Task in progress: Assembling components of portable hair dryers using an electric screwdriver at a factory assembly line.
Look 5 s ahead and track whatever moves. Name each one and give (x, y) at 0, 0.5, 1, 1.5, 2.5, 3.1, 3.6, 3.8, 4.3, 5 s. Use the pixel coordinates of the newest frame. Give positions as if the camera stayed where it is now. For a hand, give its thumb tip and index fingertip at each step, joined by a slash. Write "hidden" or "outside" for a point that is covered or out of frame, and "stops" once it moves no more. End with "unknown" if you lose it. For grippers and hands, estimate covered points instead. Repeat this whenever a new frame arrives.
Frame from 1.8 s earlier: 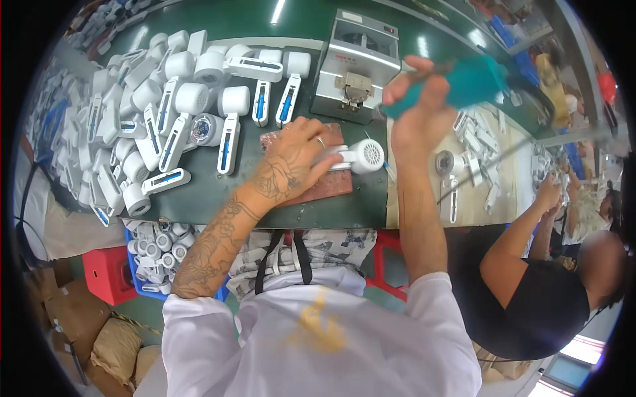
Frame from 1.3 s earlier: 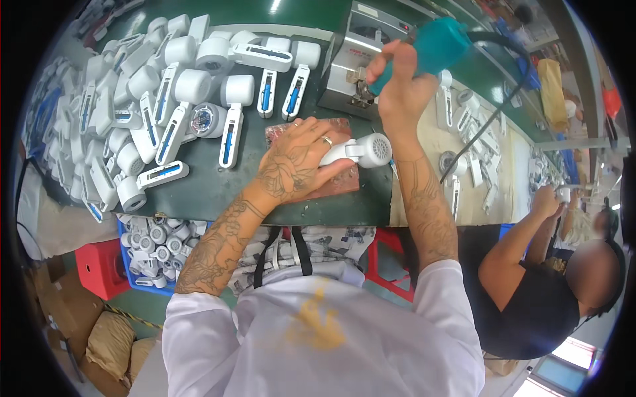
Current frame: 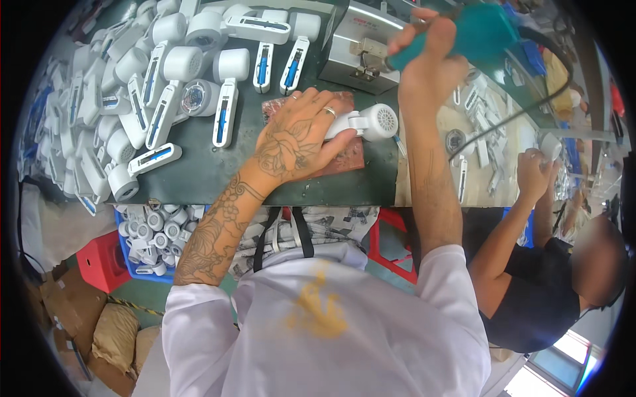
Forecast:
teal electric screwdriver: (459, 37) (445, 38) (447, 90) (446, 94) (459, 217) (477, 243) (475, 236) (480, 215) (466, 137) (458, 120)
white portable hair dryer: (459, 157) (459, 157) (459, 157) (459, 157) hidden (461, 164) (448, 149) (389, 141) (357, 146) (354, 148)
left hand: (349, 134)/(345, 109) (344, 130)/(346, 108) (345, 130)/(350, 108) (348, 130)/(346, 106) (77, 66)/(66, 61) (472, 176)/(452, 153) (447, 160)/(441, 140) (382, 152)/(382, 132) (356, 156)/(351, 134) (356, 158)/(346, 140)
right hand: (442, 22)/(409, 22) (429, 23)/(394, 33) (436, 85)/(395, 76) (428, 95)/(395, 92) (455, 228)/(421, 190) (465, 267)/(436, 216) (467, 257)/(436, 213) (476, 234)/(432, 190) (487, 154)/(419, 93) (473, 133)/(405, 81)

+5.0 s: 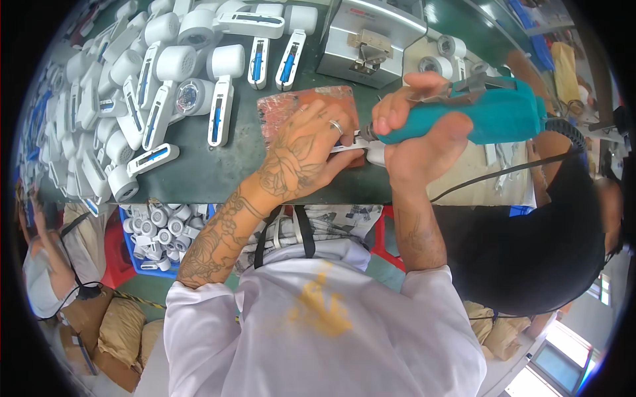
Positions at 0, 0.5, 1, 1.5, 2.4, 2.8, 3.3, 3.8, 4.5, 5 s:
teal electric screwdriver: (463, 117) (464, 116) (472, 36) (436, 8) (440, 61) (459, 54) (438, 14) (458, 91) (450, 115) (479, 205)
white portable hair dryer: (354, 145) (354, 143) (359, 127) (357, 125) (356, 126) (358, 125) (357, 126) (358, 126) (360, 133) (32, 164)
left hand: (356, 155)/(345, 136) (359, 153)/(348, 133) (348, 134)/(342, 112) (355, 140)/(352, 113) (352, 138)/(348, 106) (352, 138)/(350, 111) (347, 133)/(348, 111) (348, 131)/(353, 105) (352, 141)/(354, 115) (46, 148)/(40, 147)
right hand: (479, 133)/(405, 74) (473, 134)/(401, 77) (466, 21)/(417, 10) outside/(387, 11) (412, 60)/(386, 66) (442, 32)/(404, 37) (412, 2)/(389, 15) (453, 96)/(401, 74) (456, 121)/(416, 96) (498, 219)/(459, 184)

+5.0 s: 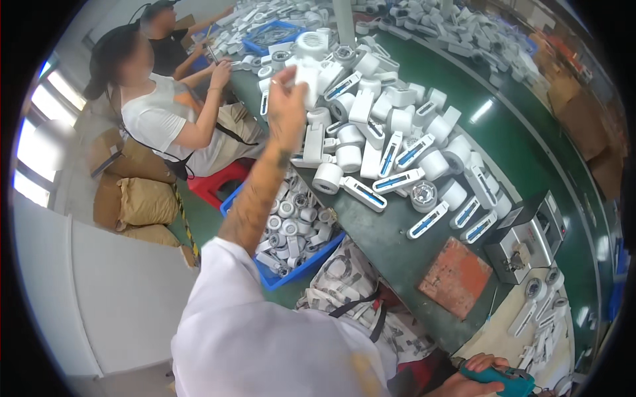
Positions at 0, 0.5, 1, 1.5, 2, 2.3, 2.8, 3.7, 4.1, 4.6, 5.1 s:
teal electric screwdriver: (500, 378) (488, 385) (483, 387) (490, 388) (536, 334) (563, 267) (556, 262) (544, 279) (567, 267) (556, 264) (539, 300)
white portable hair dryer: (529, 304) (529, 304) (531, 299) (507, 310) (474, 291) stops
left hand: (305, 81)/(296, 70) (330, 49)/(327, 35) (532, 319)/(528, 302) (501, 316)/(508, 305) (466, 294)/(476, 283) (471, 288)/(482, 273) stops
right hand: (504, 390)/(498, 360) (481, 388)/(480, 361) (470, 393)/(473, 358) (479, 389)/(483, 361) (537, 345)/(529, 298) (562, 258)/(551, 240) (553, 248)/(534, 246) (538, 270)/(518, 265) (566, 255)/(552, 243) (554, 250)/(536, 246) (537, 298)/(520, 275)

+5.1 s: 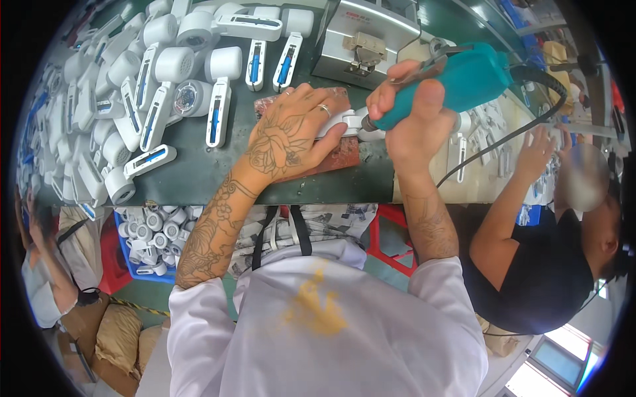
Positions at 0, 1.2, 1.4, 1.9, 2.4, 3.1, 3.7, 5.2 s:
teal electric screwdriver: (447, 85) (466, 203) (455, 198) (464, 210) (480, 237) (475, 171) (452, 106) (475, 75)
white portable hair dryer: (350, 122) (66, 113) (40, 117) hidden hidden hidden hidden hidden
white portable hair dryer: (463, 139) (463, 139) (463, 139) (463, 139) (455, 133) (351, 130) (349, 140) (352, 123)
left hand: (341, 129)/(341, 106) (67, 120)/(56, 112) unknown
right hand: (441, 84)/(390, 71) (485, 226)/(439, 182) (468, 213)/(420, 177) (456, 234)/(416, 187) (475, 259)/(440, 207) (472, 186)/(420, 140) (470, 125)/(394, 73) (484, 67)/(419, 34)

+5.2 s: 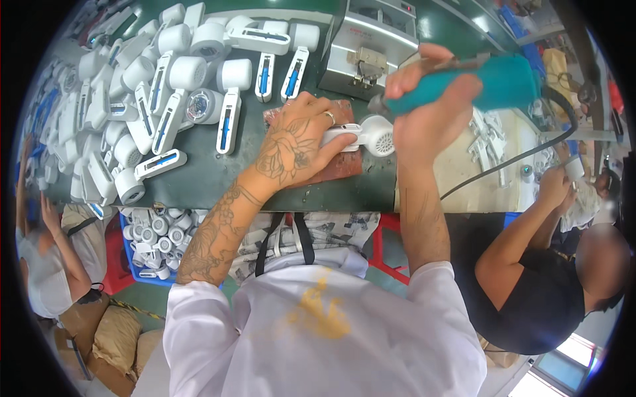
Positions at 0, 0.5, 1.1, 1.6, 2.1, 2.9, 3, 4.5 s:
teal electric screwdriver: (467, 86) (429, 31) (428, 75) (425, 66) (428, 30) (437, 100) (435, 100) (457, 205)
left hand: (342, 139)/(339, 122) (351, 146)/(345, 121) (349, 147)/(341, 119) (348, 144)/(341, 117) (345, 141)/(344, 121) (346, 140)/(346, 118) (347, 140)/(345, 118) (241, 28)/(242, 1)
right hand: (474, 78)/(415, 49) (410, 21)/(386, 27) (412, 70)/(380, 73) (417, 59)/(383, 63) (412, 22)/(389, 33) (423, 105)/(388, 97) (421, 105)/(387, 99) (446, 225)/(416, 182)

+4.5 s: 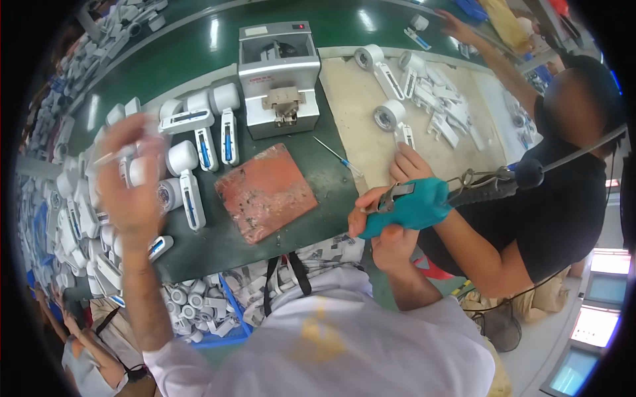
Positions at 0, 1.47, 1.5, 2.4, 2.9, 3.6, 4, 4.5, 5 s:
teal electric screwdriver: (405, 208) (378, 98) (365, 82) (310, 88) (307, 92) (302, 51) (335, 80) (326, 113) (336, 127)
white portable hair dryer: (399, 127) (288, 175) (286, 172) (285, 174) (283, 174) (284, 175) (285, 175) (280, 174) (286, 177)
left hand: (152, 139)/(142, 116) (282, 180)/(277, 158) (282, 177)/(276, 154) (292, 185)/(283, 157) (292, 186)/(278, 160) (282, 181)/(280, 159) (284, 179)/(282, 157) (283, 181)/(277, 161) (292, 184)/(281, 163)
right hand: (393, 236)/(361, 200) (393, 93)/(331, 87) (374, 75)/(316, 74) (290, 90)/(271, 100) (285, 100)/(278, 117) (275, 56)/(271, 69) (311, 75)/(289, 93) (310, 128)/(292, 128) (336, 129)/(308, 127)

